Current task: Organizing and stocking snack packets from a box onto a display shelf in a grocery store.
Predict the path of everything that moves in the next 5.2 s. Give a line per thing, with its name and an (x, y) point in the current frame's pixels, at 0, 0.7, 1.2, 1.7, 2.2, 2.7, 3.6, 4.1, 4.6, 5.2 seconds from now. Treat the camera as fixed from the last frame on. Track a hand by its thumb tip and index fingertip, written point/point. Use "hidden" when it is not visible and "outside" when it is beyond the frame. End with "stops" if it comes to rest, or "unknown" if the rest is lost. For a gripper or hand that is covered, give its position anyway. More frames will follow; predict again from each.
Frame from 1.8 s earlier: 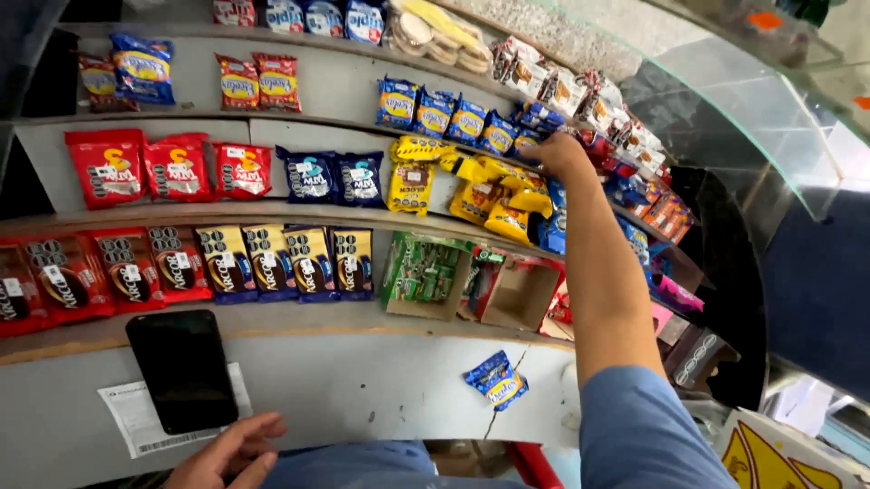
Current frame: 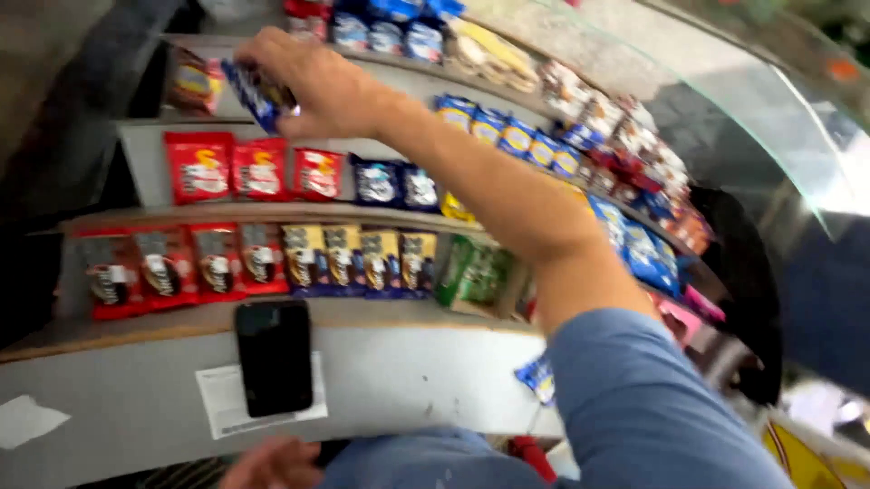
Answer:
blue snack packet with yellow logo: (256, 95) (433, 426) (449, 426) (524, 438) (581, 447) (597, 412) (612, 384) (618, 336) (558, 117) (534, 115)
blue snack packet with yellow logo: (538, 378) (531, 348) (550, 371) (525, 385) (555, 417) (570, 367) (599, 363) (605, 319) (552, 109) (532, 108)
left hand: (284, 469)/(295, 420) (428, 396)/(442, 377) (436, 396)/(458, 387) (534, 446)/(533, 414) (616, 419)/(599, 407) (617, 426)/(622, 368) (594, 374)/(650, 373) (630, 329)/(642, 322) (542, 116)/(564, 97) (520, 115)/(538, 92)
right hand: (285, 122)/(243, 64) (551, 398)/(580, 362) (531, 451)/(587, 429) (522, 467)/(574, 446) outside (637, 434)/(659, 403) (638, 361)/(624, 334) (637, 339)/(638, 317) (587, 439)/(583, 416) (580, 447)/(575, 427)

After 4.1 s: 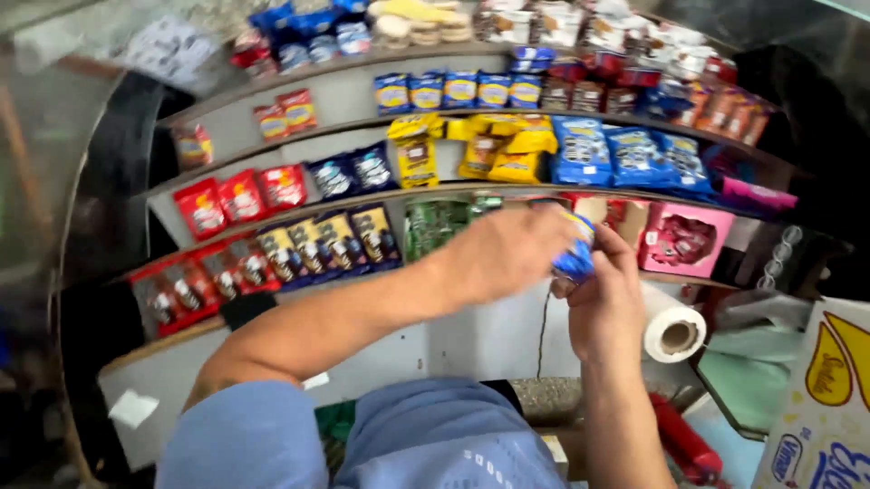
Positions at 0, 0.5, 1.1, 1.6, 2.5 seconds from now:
blue snack packet with yellow logo: (574, 258) (496, 56) (489, 63) (482, 62) (519, 77)
blue snack packet with yellow logo: (578, 244) (499, 49) (492, 56) (485, 55) (523, 69)
left hand: (555, 246)/(568, 236) (481, 63)/(494, 34) (475, 68)/(485, 39) (484, 71)/(475, 47) (484, 69)/(480, 52)
right hand: (592, 256)/(598, 233) (570, 370)/(568, 348) (576, 381)/(573, 363) (579, 383)/(578, 365) outside

